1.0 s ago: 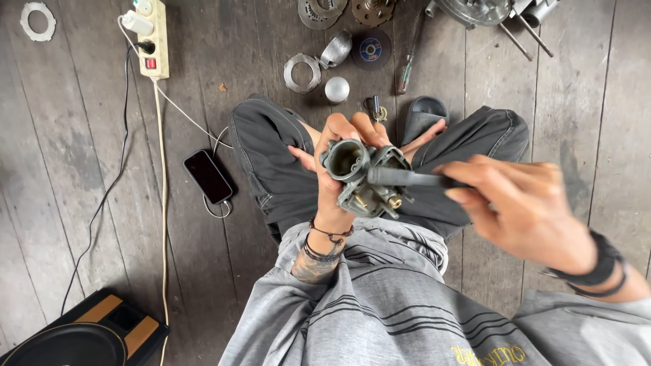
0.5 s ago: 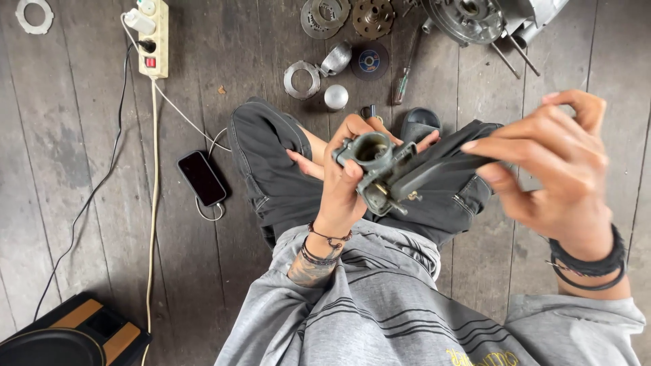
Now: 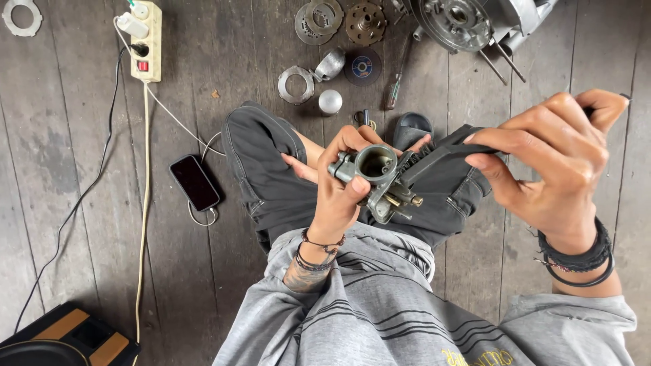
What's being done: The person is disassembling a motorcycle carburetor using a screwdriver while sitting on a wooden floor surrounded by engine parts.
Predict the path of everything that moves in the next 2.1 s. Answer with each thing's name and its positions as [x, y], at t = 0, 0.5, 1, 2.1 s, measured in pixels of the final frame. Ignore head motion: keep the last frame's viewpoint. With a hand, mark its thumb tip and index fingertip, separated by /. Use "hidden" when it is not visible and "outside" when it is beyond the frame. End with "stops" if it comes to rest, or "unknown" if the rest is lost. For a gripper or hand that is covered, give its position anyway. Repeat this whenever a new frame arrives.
gray metal carburetor: [376, 181] [369, 190] [375, 186] [370, 193]
black cleaning brush: [493, 142] [528, 126] [478, 156] [542, 111]
left hand: [369, 183]/[370, 158] [347, 195]/[363, 165] [366, 186]/[368, 168] [338, 176]/[363, 166]
right hand: [458, 143]/[475, 145] [494, 118]/[508, 125] [424, 168]/[474, 161] [481, 118]/[532, 116]

